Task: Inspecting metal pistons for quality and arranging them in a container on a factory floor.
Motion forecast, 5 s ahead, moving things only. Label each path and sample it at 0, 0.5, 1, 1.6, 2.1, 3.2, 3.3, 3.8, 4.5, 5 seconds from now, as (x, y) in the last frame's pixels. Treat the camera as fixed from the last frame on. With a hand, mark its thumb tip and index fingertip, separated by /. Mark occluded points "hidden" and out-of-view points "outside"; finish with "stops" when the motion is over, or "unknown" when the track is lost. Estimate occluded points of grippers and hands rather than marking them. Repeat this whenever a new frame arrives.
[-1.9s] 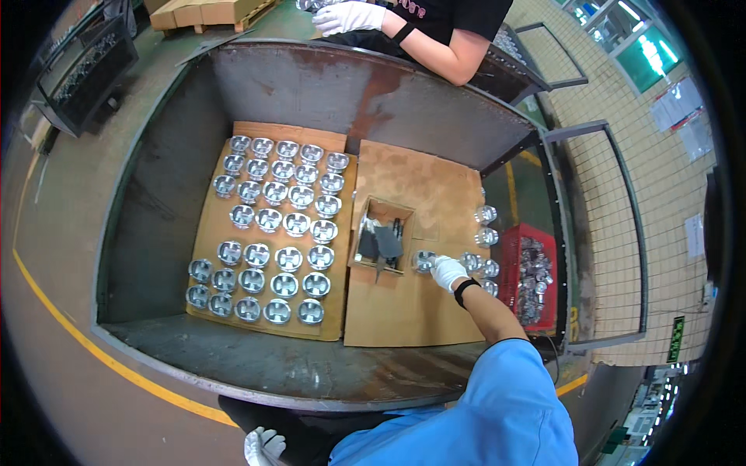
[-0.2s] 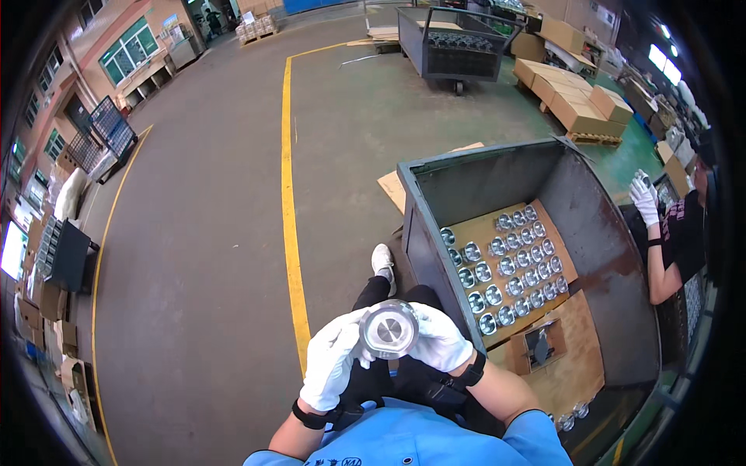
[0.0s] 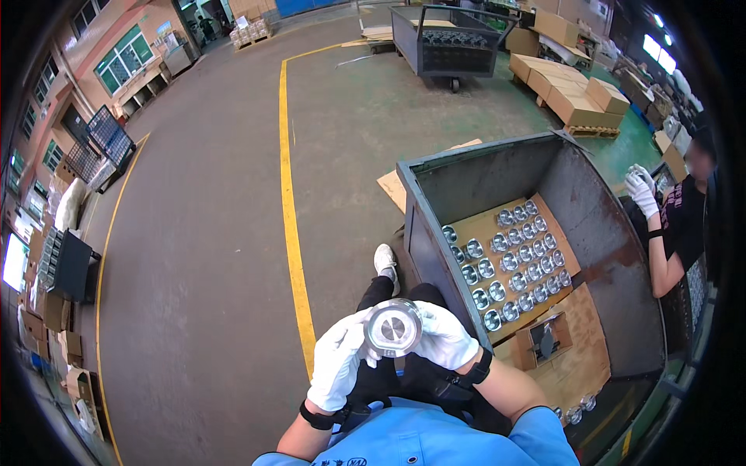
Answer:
machined metal piston: (393, 329) (372, 345) (354, 342) (363, 341) (369, 349) (369, 351) (371, 354) (366, 352) (344, 348) (341, 352)
left hand: (359, 328)/(371, 312) (341, 312)/(396, 313) (294, 327)/(352, 299) (310, 340)/(350, 305) (398, 388)/(341, 321) (382, 362)/(359, 336) (384, 362)/(358, 335) (370, 380)/(368, 321) (313, 361)/(361, 323) (320, 366)/(355, 322)
right hand: (423, 318)/(397, 311) (400, 346)/(383, 326) (372, 365)/(379, 319) (384, 352)/(383, 315) (386, 360)/(377, 326) (392, 355)/(381, 318) (395, 355)/(382, 327) (394, 359)/(377, 349) (379, 379)/(381, 340) (378, 376)/(382, 332)

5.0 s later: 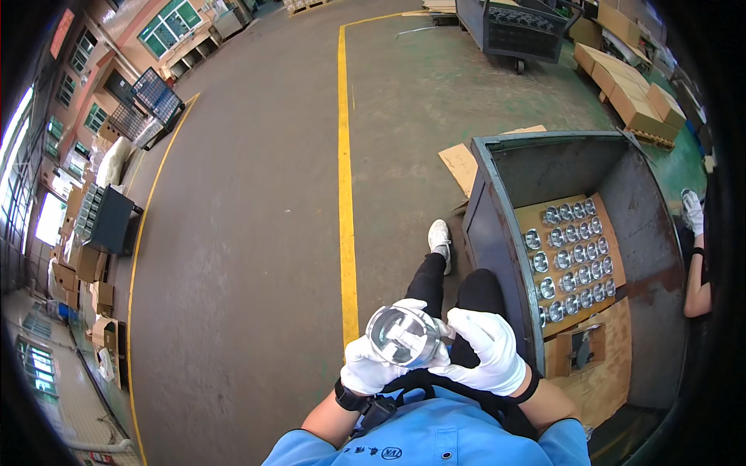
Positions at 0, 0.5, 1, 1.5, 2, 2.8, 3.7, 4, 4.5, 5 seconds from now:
machined metal piston: (403, 337) (417, 327) (531, 273) (526, 218) stops
small open cardboard tool box: (580, 349) (580, 349) (580, 349) (580, 349) (580, 349) (566, 365) (558, 396) stops
tan cardboard liner sheet: (574, 390) (574, 390) (574, 390) (574, 390) (574, 390) (574, 390) (552, 344) (539, 364) (555, 353) (555, 353)
left hand: (378, 350)/(419, 304) (422, 350)/(417, 293) (450, 326)/(462, 301) (422, 310)/(427, 314) (420, 300)/(425, 306) (417, 299)/(418, 302) (417, 306)/(418, 313) (417, 307)/(419, 313) (419, 308)/(424, 311) (411, 304)/(416, 306)
right hand: (435, 365)/(451, 320) (441, 360)/(451, 336) (535, 303)/(541, 297) (523, 230)/(530, 234) (551, 260)/(552, 263) (537, 389)/(548, 389) (546, 354)/(542, 345) (549, 370)/(546, 369) (552, 365)/(550, 356) (534, 340)/(533, 331)

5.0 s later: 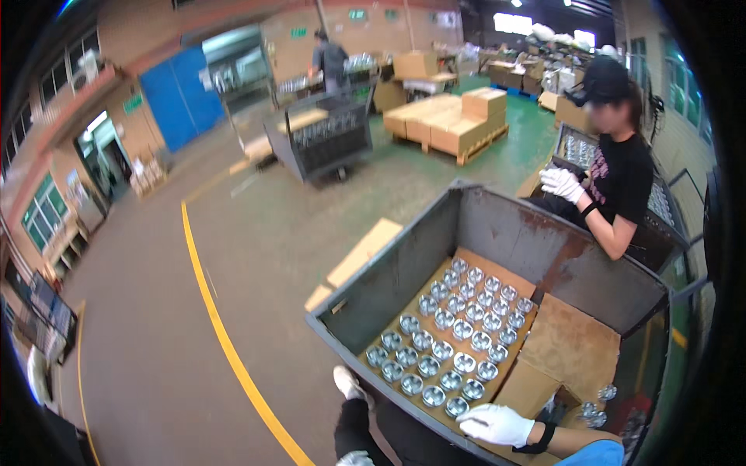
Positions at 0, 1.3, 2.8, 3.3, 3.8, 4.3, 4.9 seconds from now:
left hand: (352, 451)/(359, 449) (333, 457)/outside (170, 321)/(174, 319) (159, 312)/(163, 311) (154, 343)/(157, 343) (166, 348)/(168, 349) (170, 309)/(172, 310)
right hand: (467, 431)/(463, 421) (484, 462)/(505, 455) (333, 356)/(339, 368) (252, 408)/(258, 414) (256, 425)/(264, 436) (256, 404)/(257, 417) (260, 375)/(276, 387)

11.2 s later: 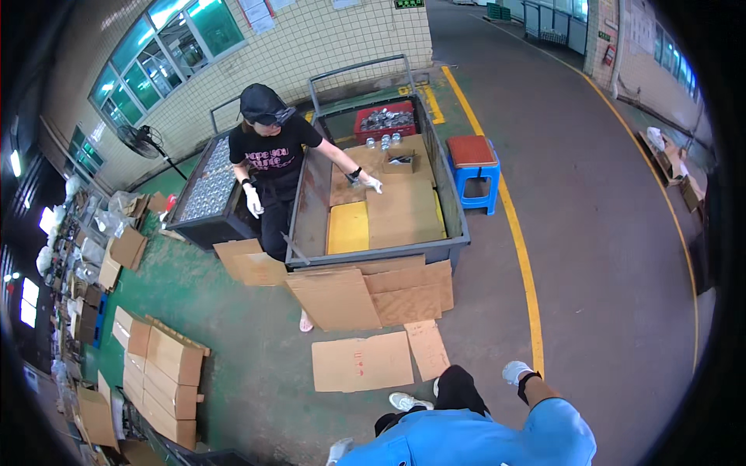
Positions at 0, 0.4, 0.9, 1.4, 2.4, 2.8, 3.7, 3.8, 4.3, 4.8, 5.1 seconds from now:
cardboard sheet with ring stains: (402, 294) (402, 294) (404, 306) (405, 311) (382, 221) (400, 194) (361, 244) (362, 243) (362, 242) stops
left hand: (338, 437)/(335, 432) (361, 441)/(362, 442) (427, 445)/(419, 445) (428, 435)/(426, 435) (421, 425)/(424, 423) (423, 422)/(426, 421) unknown
right hand: (504, 376)/(505, 377) (474, 333)/(477, 333) (414, 299)/(411, 295) (441, 307)/(442, 306) (465, 227)/(467, 228) (426, 186)/(434, 189) (388, 255)/(393, 257) (388, 256)/(392, 259) (390, 262)/(393, 261) (402, 256)/(405, 257) (445, 251)/(451, 253)

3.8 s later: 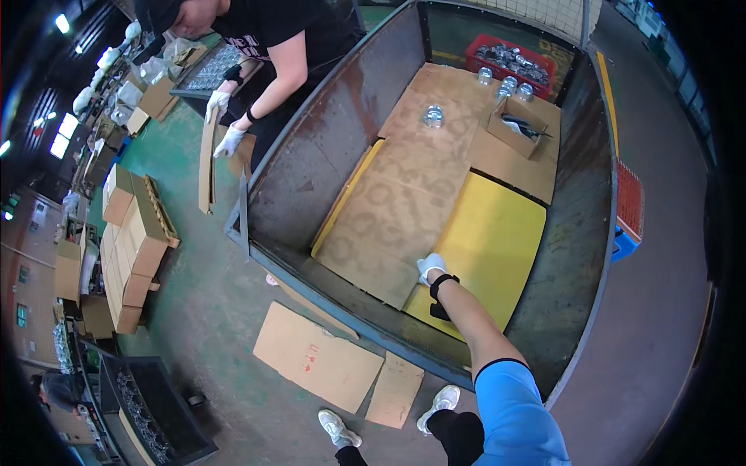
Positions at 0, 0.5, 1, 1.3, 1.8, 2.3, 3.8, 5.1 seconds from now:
plain brown cardboard sheet: (488, 211) (488, 211) (488, 211) (488, 211) (488, 211) (488, 211) (480, 255) (473, 271)
right hand: (418, 260)/(423, 265) (416, 270)/(422, 268) (434, 298)/(437, 297) (495, 395)/(501, 390) outside outside (507, 200)/(507, 185) (619, 178)/(592, 180)

